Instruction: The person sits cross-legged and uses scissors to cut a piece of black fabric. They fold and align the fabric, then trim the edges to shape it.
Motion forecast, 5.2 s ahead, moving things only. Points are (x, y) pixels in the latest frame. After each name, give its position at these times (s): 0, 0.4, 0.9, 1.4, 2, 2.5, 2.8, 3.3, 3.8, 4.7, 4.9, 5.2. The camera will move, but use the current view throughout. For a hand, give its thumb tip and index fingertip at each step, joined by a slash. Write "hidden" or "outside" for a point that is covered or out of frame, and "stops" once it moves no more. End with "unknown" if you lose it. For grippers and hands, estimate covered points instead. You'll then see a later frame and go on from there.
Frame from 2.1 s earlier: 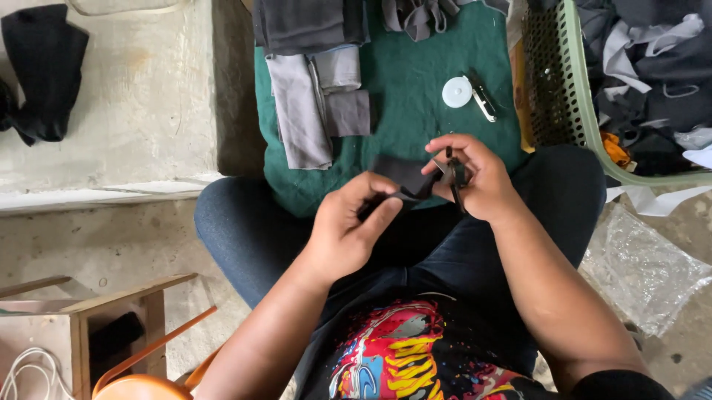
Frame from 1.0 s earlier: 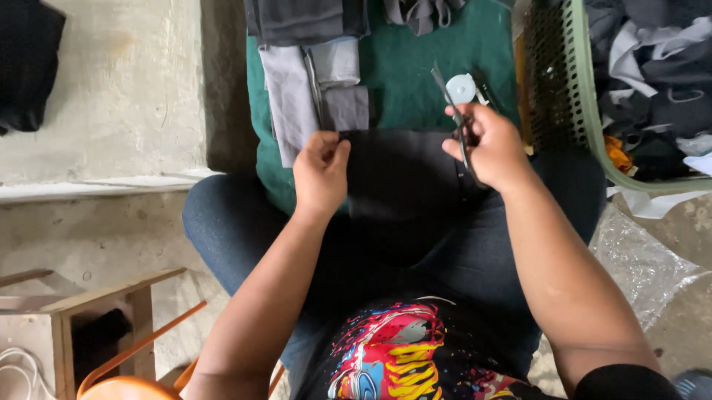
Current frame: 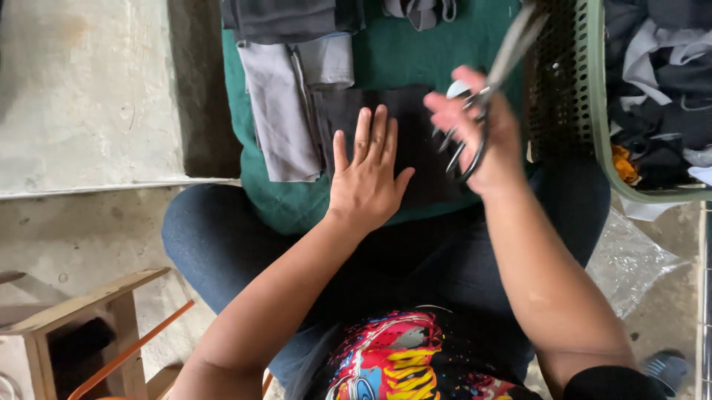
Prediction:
black-handled metal scissors: (483, 98) (459, 106) (480, 103) (518, 162) (482, 210) (471, 233) (466, 251) (459, 254) (457, 252) (452, 242) stops
left hand: (412, 170)/(392, 120) (404, 163)/(381, 112) (385, 152)/(367, 103) (454, 186)/(444, 130) (429, 199)/(425, 147) (435, 214)/(434, 212) (431, 198)/(439, 202) (441, 192)/(447, 212) (444, 198)/(445, 215) stops
right hand: (455, 106)/(459, 75) (439, 120)/(435, 86) (453, 126)/(459, 81) (508, 167)/(500, 143) (475, 216)/(464, 198) (464, 233)/(451, 233) (455, 255)/(451, 254) (442, 256)/(441, 247) (438, 254)/(440, 247) (433, 244)/(438, 244) (435, 243)/(439, 248) (433, 241)/(437, 250)

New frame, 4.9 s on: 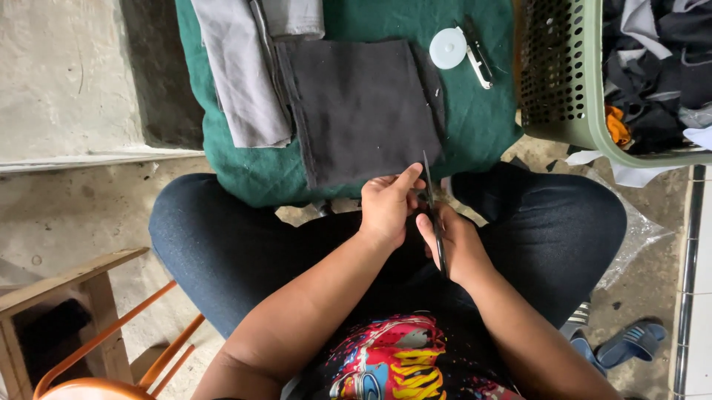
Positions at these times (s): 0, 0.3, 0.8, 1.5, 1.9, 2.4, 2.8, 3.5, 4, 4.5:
right hand: (413, 214)/(419, 220) (410, 211)/(416, 222) (410, 209)/(418, 220) (409, 207)/(422, 219) (410, 209)/(423, 219) (411, 208)/(421, 218) (411, 208)/(422, 219) (408, 207)/(423, 218) (405, 201)/(418, 212) (419, 220)/(414, 224)

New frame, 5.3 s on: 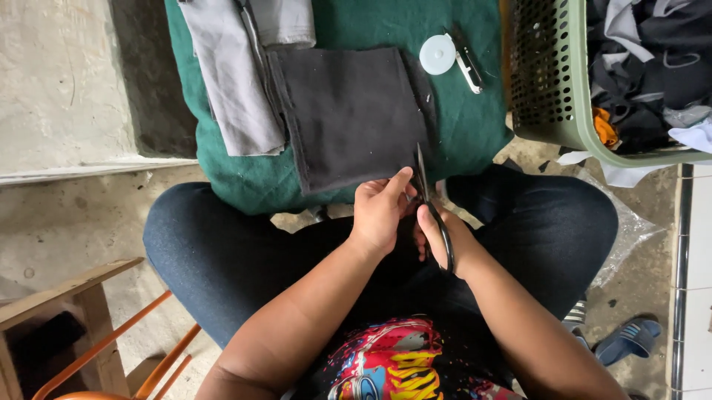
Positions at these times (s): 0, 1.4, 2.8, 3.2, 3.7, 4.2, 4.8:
black-handled metal scissors: (429, 204) (421, 191) (419, 191) (419, 191) (419, 191) (425, 209) (425, 179)
left hand: (411, 169)/(418, 192) (412, 174)/(414, 192) (410, 178)/(410, 193) (410, 178)/(410, 195) (409, 177)/(410, 193) (398, 162)/(410, 193) (397, 165)/(408, 195)
right hand: (414, 205)/(413, 242) (404, 190)/(415, 210) (399, 194)/(413, 211) (400, 193)/(414, 207) (399, 192)/(414, 211) (414, 210)/(415, 253) (415, 171)/(412, 213)

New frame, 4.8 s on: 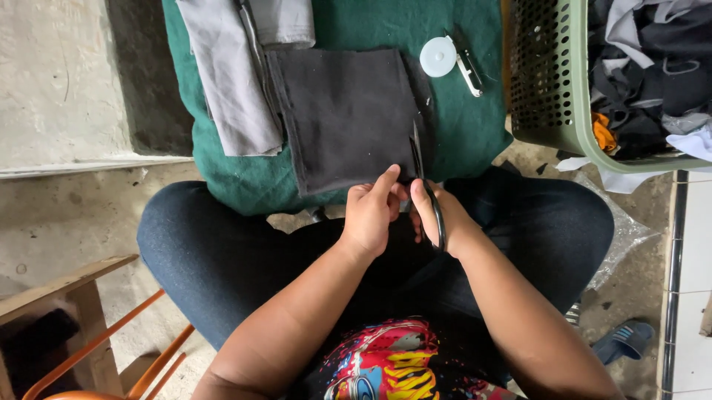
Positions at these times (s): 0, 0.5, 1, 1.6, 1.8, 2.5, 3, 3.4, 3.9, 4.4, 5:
black-handled metal scissors: (424, 182) (416, 174) (417, 176) (416, 176) (415, 176) (414, 176) (413, 176) (412, 175) (413, 176) (434, 225) (424, 173)
right hand: (414, 174)/(410, 215) (399, 164)/(404, 203) (395, 172)/(417, 186) (397, 172)/(417, 183) (396, 174)/(416, 183) (391, 176)/(418, 182) (391, 176)/(418, 181) (390, 176)/(417, 181) (388, 175)/(416, 179) (422, 235)/(427, 224) (411, 158)/(411, 183)

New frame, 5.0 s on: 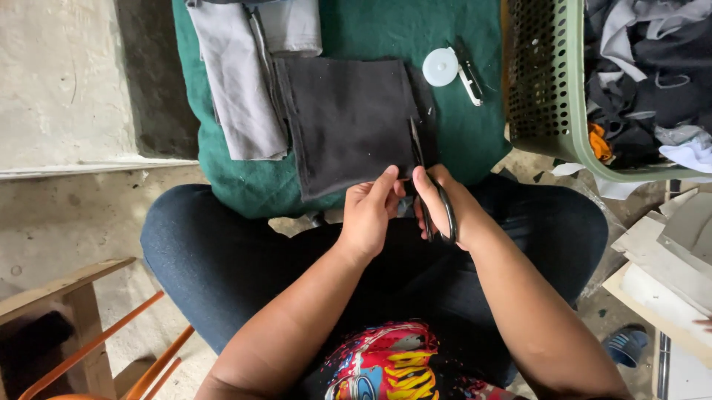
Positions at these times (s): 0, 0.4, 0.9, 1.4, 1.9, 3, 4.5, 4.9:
black-handled metal scissors: (426, 178) (421, 163) (423, 167) (428, 176) (466, 151) (458, 144) (429, 177) (424, 159)
left hand: (394, 168)/(405, 195) (394, 172)/(404, 198) (392, 170)/(401, 196) (394, 170)/(405, 182) (386, 158)/(402, 175) (379, 161)/(382, 180) (368, 157)/(371, 132) (379, 168)/(376, 147)
right hand: (414, 163)/(413, 188) (407, 152)/(413, 178) (407, 162)/(417, 178) (412, 175)/(414, 185) (424, 170)/(468, 142) (445, 137)/(439, 134) (419, 176)/(418, 185) (407, 153)/(419, 170)

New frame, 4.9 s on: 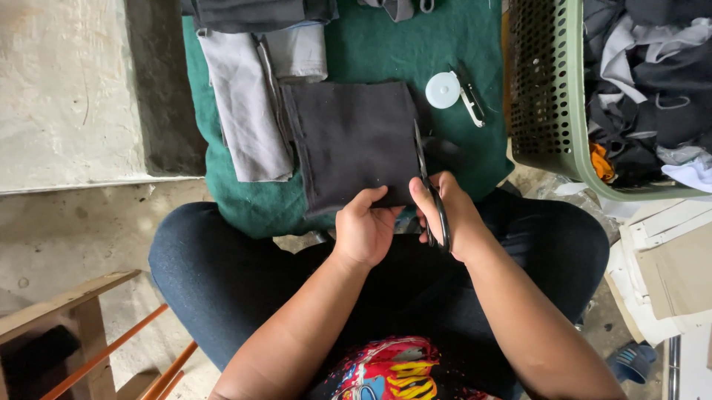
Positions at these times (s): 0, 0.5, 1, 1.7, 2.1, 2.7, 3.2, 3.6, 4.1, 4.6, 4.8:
left hand: (381, 189)/(379, 168) (398, 196)/(385, 173) (400, 196)/(387, 171) (402, 196)/(389, 174) (403, 200)/(388, 177) (401, 196)/(385, 171) (400, 195)/(386, 169) (400, 195)/(385, 168) (402, 196)/(381, 168) (391, 190)/(385, 167) (389, 191)/(389, 173)
right hand: (409, 177)/(421, 191) (398, 169)/(418, 183) (396, 162)/(417, 179) (395, 162)/(418, 178) (397, 160)/(419, 179) (394, 164)/(418, 179) (396, 167)/(419, 181) (399, 164)/(420, 179) (400, 165)/(419, 180) (415, 169)/(427, 187) (412, 166)/(423, 187)

